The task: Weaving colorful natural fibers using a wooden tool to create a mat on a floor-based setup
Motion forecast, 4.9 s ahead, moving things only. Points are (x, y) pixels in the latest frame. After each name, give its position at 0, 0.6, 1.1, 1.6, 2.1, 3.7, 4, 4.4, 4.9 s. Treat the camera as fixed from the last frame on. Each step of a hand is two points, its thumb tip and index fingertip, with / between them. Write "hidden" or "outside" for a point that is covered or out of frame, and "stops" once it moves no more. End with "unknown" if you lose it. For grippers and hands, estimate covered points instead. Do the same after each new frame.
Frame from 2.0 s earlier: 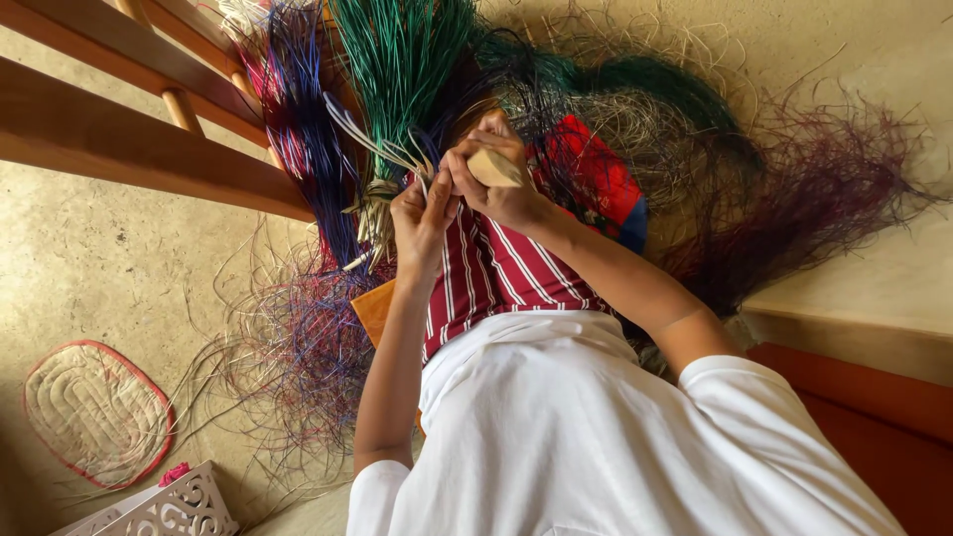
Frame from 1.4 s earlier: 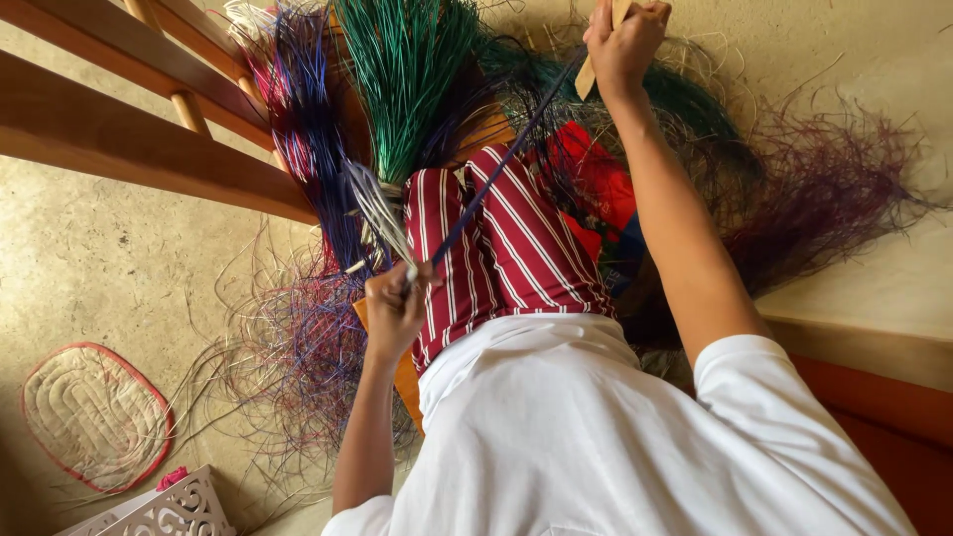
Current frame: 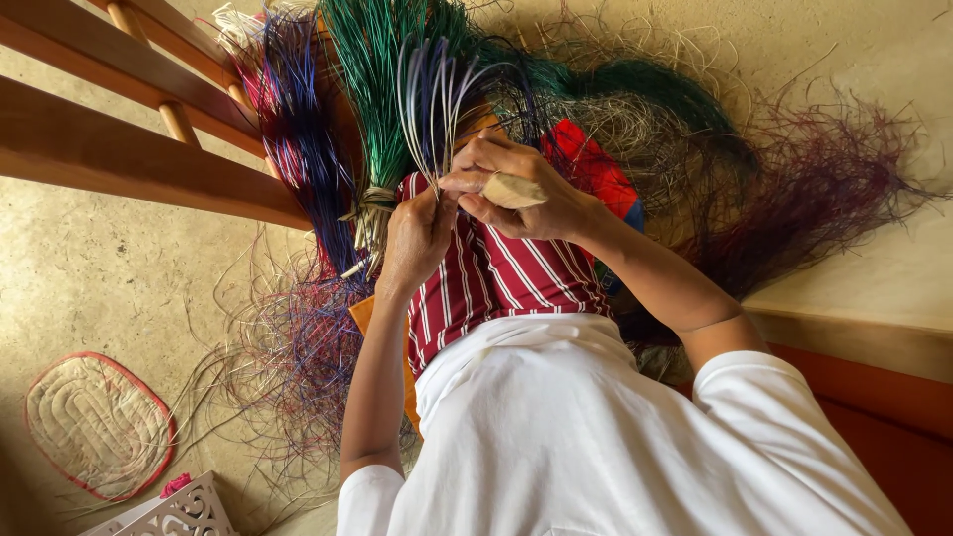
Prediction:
flat wooden stick tool: (512, 191) (475, 222) (447, 179) (575, 40) hidden (596, 59) (528, 52) (441, 148) (416, 129)
bunch of purple fibers with pale ends: (436, 141) (468, 140) (469, 150) (343, 227) (408, 143) (266, 136) (368, 96) (411, 89) (417, 89)
left hand: (452, 197)/(450, 217) (455, 225)/(450, 232) (464, 230)/(461, 264) (215, 350)/(235, 365) (378, 177)/(411, 193) (255, 182)/(281, 189) (379, 125)/(398, 136) (412, 174)/(410, 186) (433, 183)/(427, 218)
right hand: (460, 202)/(464, 203) (445, 221)/(435, 215) (433, 194)/(452, 206) outside/(563, 23) unknown

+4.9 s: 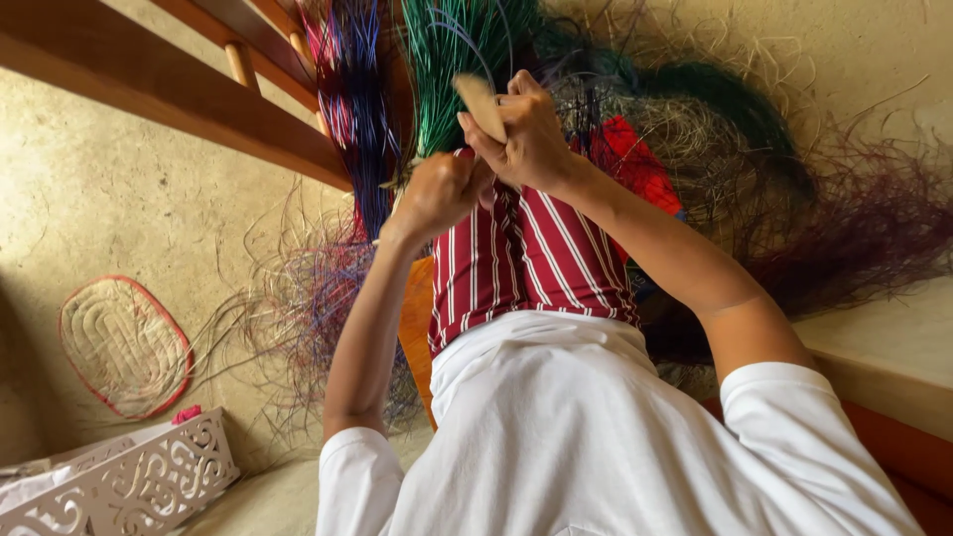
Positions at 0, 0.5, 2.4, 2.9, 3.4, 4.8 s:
flat wooden stick tool: (482, 109) (616, 40) (498, 82) (611, 96) hidden (641, 63)
bunch of purple fibers with pale ends: (491, 67) (412, 164) (472, 111) (418, 166) (403, 158) (445, 140)
left hand: (489, 168)/(477, 202) (300, 255)/(322, 258) (485, 141)/(491, 106) (419, 194)/(432, 185) (420, 161)/(443, 175) (470, 157)/(474, 176)
right hand: (465, 118)/(493, 147) outside/(613, 3) (490, 82)/(499, 112) (617, 19)/(607, 16) unknown

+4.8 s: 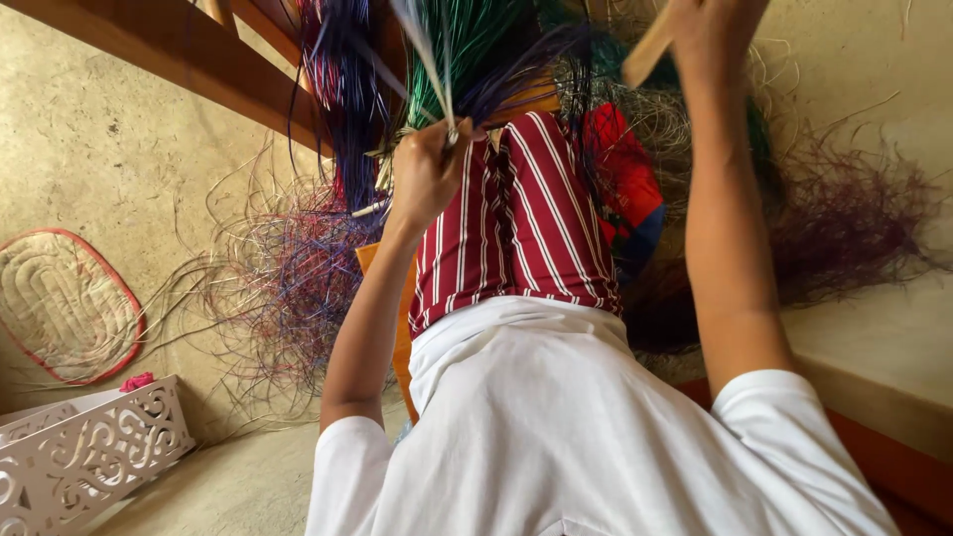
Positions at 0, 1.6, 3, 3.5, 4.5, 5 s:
flat wooden stick tool: (655, 39) hidden (655, 56) (578, 155) hidden hidden
bunch of purple fibers with pale ends: (444, 104) (331, 147) (384, 130) (408, 99) (358, 66) (320, 98)
left hand: (470, 125)/(472, 146) (320, 145)/(324, 128) (427, 132)/(445, 144) (446, 95)/(468, 114) (370, 59)/(391, 72) (323, 83)/(339, 92)

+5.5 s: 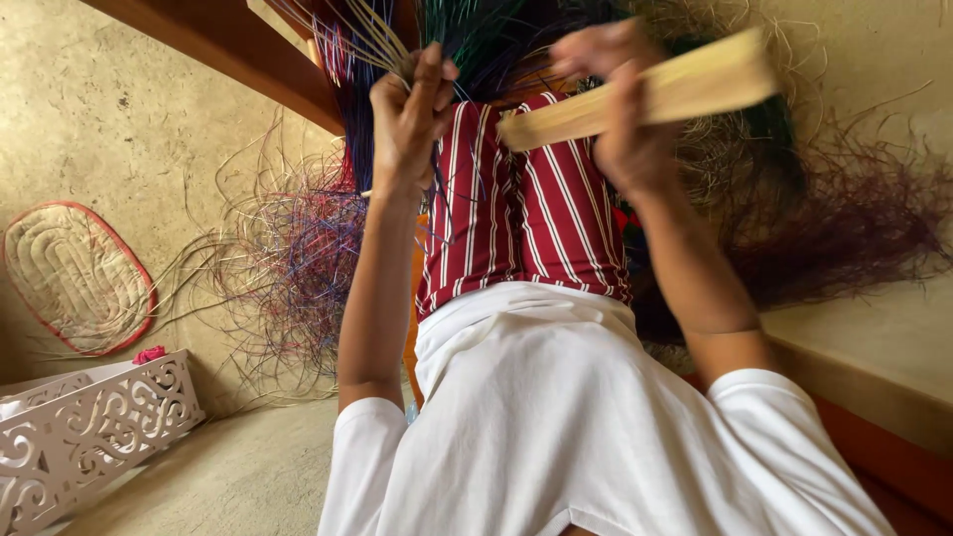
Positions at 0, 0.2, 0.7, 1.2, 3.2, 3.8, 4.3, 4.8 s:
flat wooden stick tool: (640, 97) (551, 105) hidden hidden (530, 32) (531, 73) hidden hidden
bunch of purple fibers with pale ends: (399, 63) (418, 64) (425, 129) (399, 109) (350, 115) (492, 103) (379, 163) (385, 121)
left hand: (434, 59)/(455, 81) (453, 61)/(471, 87) (474, 147)/(492, 155) (438, 128)/(446, 142) (404, 128)/(412, 92) (501, 123)/(501, 137) (381, 160)/(391, 170) (415, 113)/(435, 117)
right hand: (634, 68)/(577, 48) (519, 77)/(484, 47) unknown

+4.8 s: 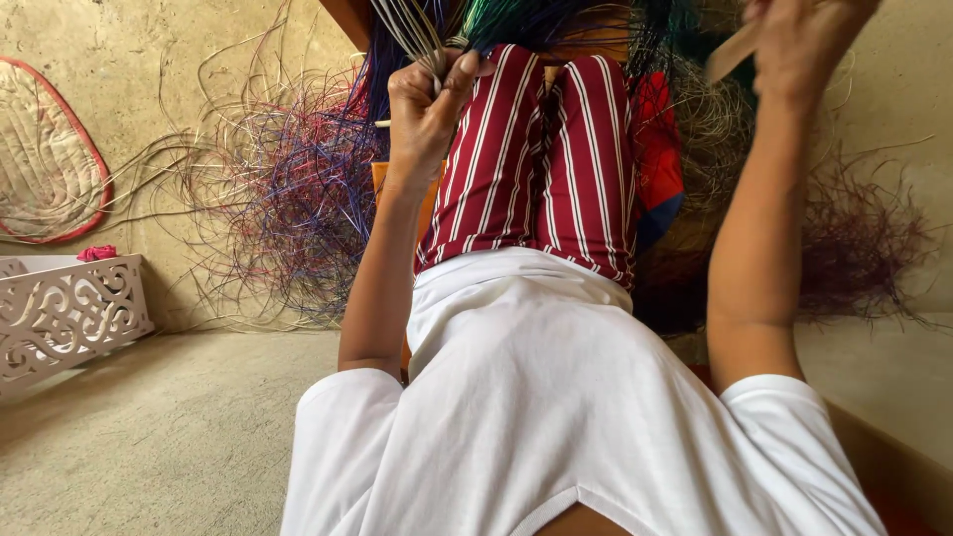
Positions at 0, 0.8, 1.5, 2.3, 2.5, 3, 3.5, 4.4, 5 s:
flat wooden stick tool: hidden (611, 55) (689, 29) (551, 37) (648, 13) (565, 23) (657, 8) (650, 10) (797, 106)
bunch of purple fibers with pale ends: (435, 63) (400, 75) (409, 75) (427, 74) (417, 72) (442, 72) (407, 86) (408, 79) (415, 61)
left hand: (472, 62)/(488, 73) (429, 79)/(446, 90) (448, 78)/(461, 82) (468, 79)/(482, 89) (461, 77)/(468, 82) (484, 80)/(494, 93) (437, 90)/(448, 90) (437, 83)/(456, 91) (459, 51)/(470, 63)

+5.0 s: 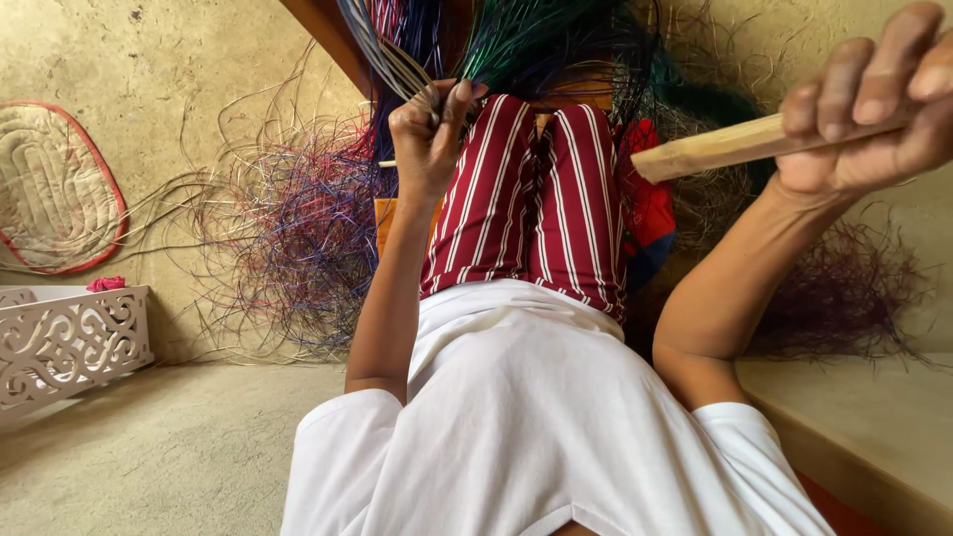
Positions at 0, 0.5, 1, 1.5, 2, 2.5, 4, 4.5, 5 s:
flat wooden stick tool: (774, 137) (610, 76) (631, 87) (625, 94) (699, 125) (580, 134) (739, 84) (562, 132) hidden
bunch of purple fibers with pale ends: (427, 95) (477, 109) (485, 103) (490, 121) (447, 86) (469, 91) (395, 111) (465, 140) (469, 218)
left hand: (467, 87)/(477, 98) (520, 107)/(522, 107) (523, 100)/(526, 95) (536, 116)/(541, 106) (497, 79)/(500, 81) (502, 97)/(506, 119) (423, 118)/(433, 145) (497, 137)/(507, 160) (447, 224)/(446, 249)
right hand: (921, 87)/(899, 85) (566, 55)/(557, 66) (616, 44)/(593, 61) (619, 21)/(603, 42) (650, 111)/(645, 117) (579, 97)/(539, 83) (794, 35)/(785, 28) (525, 108)/(540, 90) unknown

